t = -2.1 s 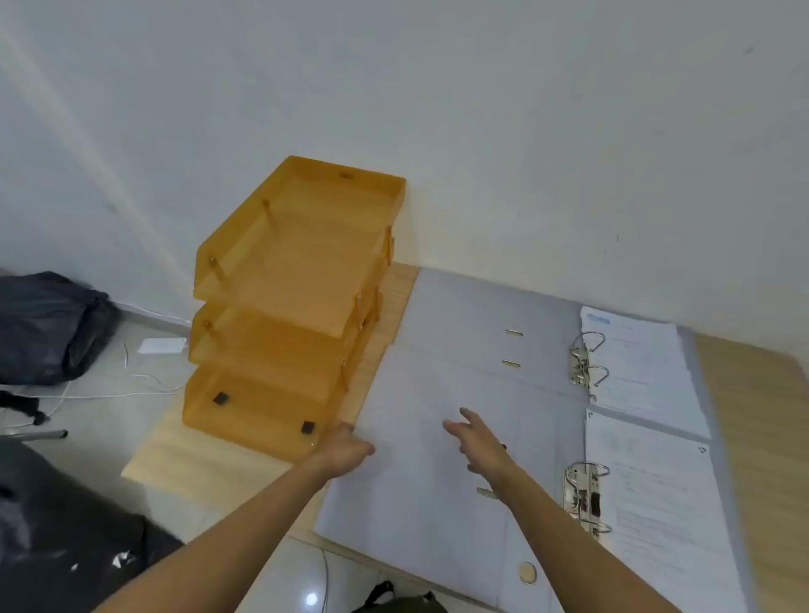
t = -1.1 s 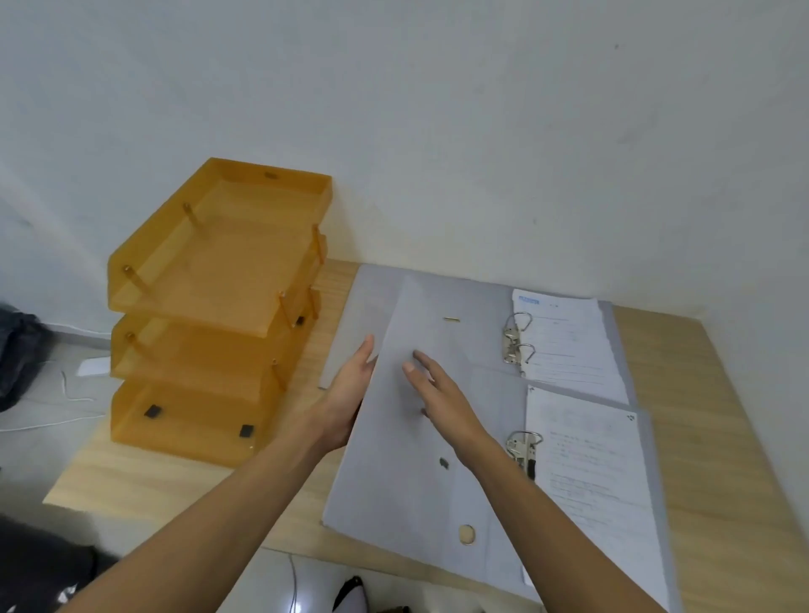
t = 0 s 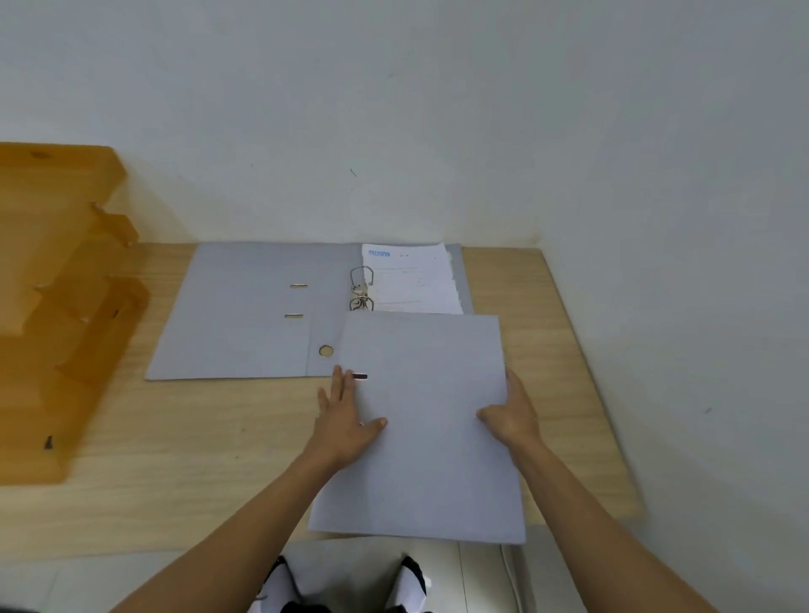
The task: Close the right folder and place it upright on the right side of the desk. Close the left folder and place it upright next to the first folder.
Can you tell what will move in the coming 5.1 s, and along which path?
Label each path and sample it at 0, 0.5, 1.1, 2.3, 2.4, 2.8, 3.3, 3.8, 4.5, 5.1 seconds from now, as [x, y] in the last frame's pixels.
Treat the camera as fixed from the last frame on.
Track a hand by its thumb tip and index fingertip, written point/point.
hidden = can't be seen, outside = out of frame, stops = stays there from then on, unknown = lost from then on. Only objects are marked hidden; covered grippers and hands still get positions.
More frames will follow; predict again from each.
gray lever arch folder: [421, 427] [411, 434] [421, 448] [557, 308] [559, 303] [566, 277] [572, 256] [566, 258] [598, 264] [598, 264]
left hand: [385, 417]/[346, 370] [383, 431]/[340, 383] [369, 368]/[390, 397] [594, 348]/[568, 269] [597, 347]/[567, 273] [608, 323]/[574, 254] [616, 299]/[585, 237] [609, 299]/[575, 256] [419, 320]/[402, 318] [168, 354]/[131, 364]
right hand: [485, 415]/[497, 371] [439, 433]/[459, 398] [434, 404]/[449, 393] [601, 320]/[625, 265] [613, 314]/[630, 273] [629, 290]/[629, 284] [627, 292]/[633, 272] [624, 294]/[634, 279] [479, 344]/[471, 337] [307, 355]/[300, 351]

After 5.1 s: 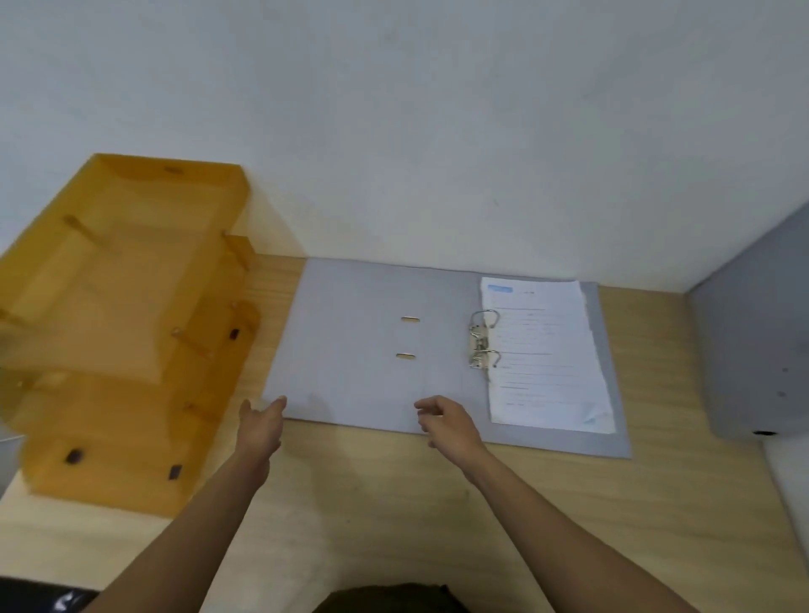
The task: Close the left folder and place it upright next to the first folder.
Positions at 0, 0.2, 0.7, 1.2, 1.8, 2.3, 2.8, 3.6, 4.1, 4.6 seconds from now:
gray lever arch folder: [445, 354] [445, 354] [443, 348] [497, 350] [524, 365] [527, 377] [523, 383] [596, 346] [640, 339] [702, 326]
left hand: [281, 398]/[243, 400] [279, 388]/[248, 390] [256, 349]/[282, 346] [423, 332]/[434, 309] [503, 393]/[474, 368] [521, 426]/[482, 386] [502, 381]/[498, 393] [703, 388]/[692, 363] [719, 452]/[694, 390] [761, 438]/[733, 344]
right hand: [425, 418]/[415, 407] [397, 416]/[396, 397] [362, 370]/[363, 352] [418, 299]/[421, 296] [613, 412]/[606, 383] [599, 438]/[608, 396] [574, 437]/[582, 402] [715, 363]/[703, 318] [780, 439]/[800, 376] outside

